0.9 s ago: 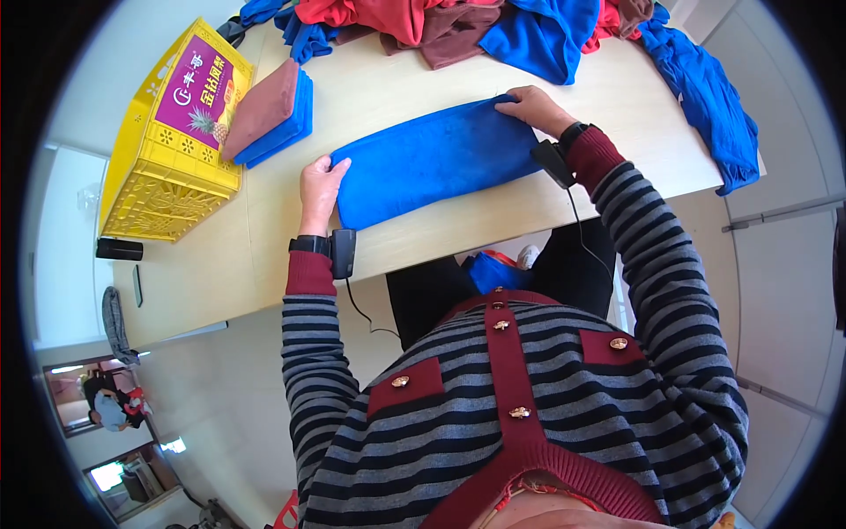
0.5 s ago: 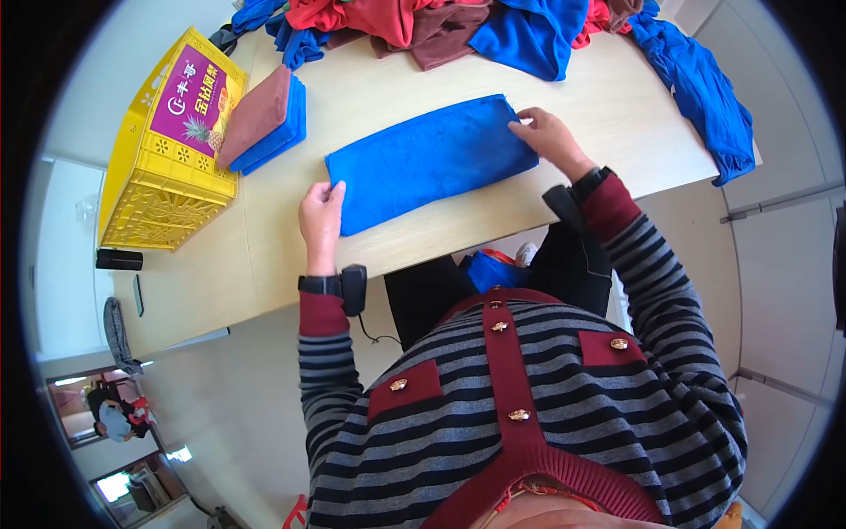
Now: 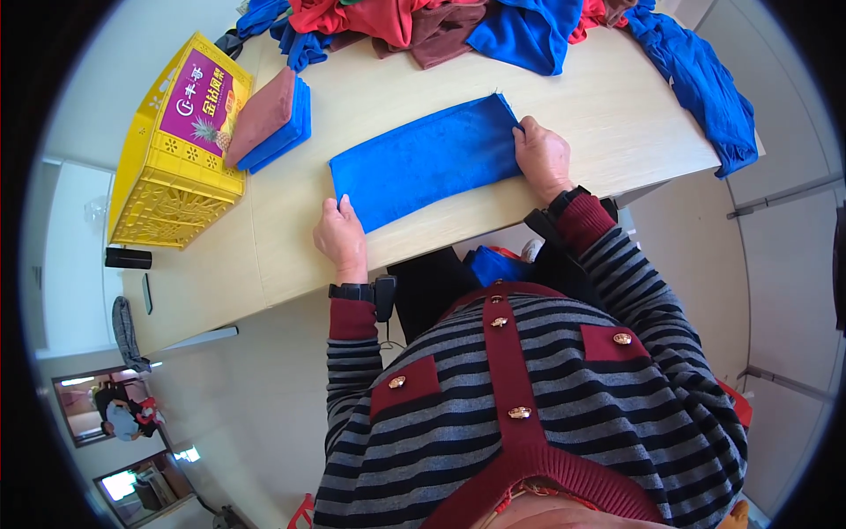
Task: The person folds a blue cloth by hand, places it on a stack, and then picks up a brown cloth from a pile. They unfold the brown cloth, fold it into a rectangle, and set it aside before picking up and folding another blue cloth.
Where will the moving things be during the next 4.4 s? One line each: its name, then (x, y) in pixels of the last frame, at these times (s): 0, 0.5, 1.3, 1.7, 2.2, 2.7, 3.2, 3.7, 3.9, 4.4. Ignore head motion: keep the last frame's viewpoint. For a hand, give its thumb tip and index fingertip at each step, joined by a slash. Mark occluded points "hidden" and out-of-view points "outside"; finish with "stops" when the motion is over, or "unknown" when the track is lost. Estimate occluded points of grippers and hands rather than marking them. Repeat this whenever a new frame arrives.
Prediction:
left hand: (344, 196)/(340, 211) (349, 199)/(341, 208) (412, 181)/(395, 155) unknown
right hand: (515, 129)/(524, 133) (525, 137)/(531, 135) (435, 175)/(436, 138) (478, 143)/(481, 112) (483, 139)/(485, 108) (437, 165)/(430, 135) unknown

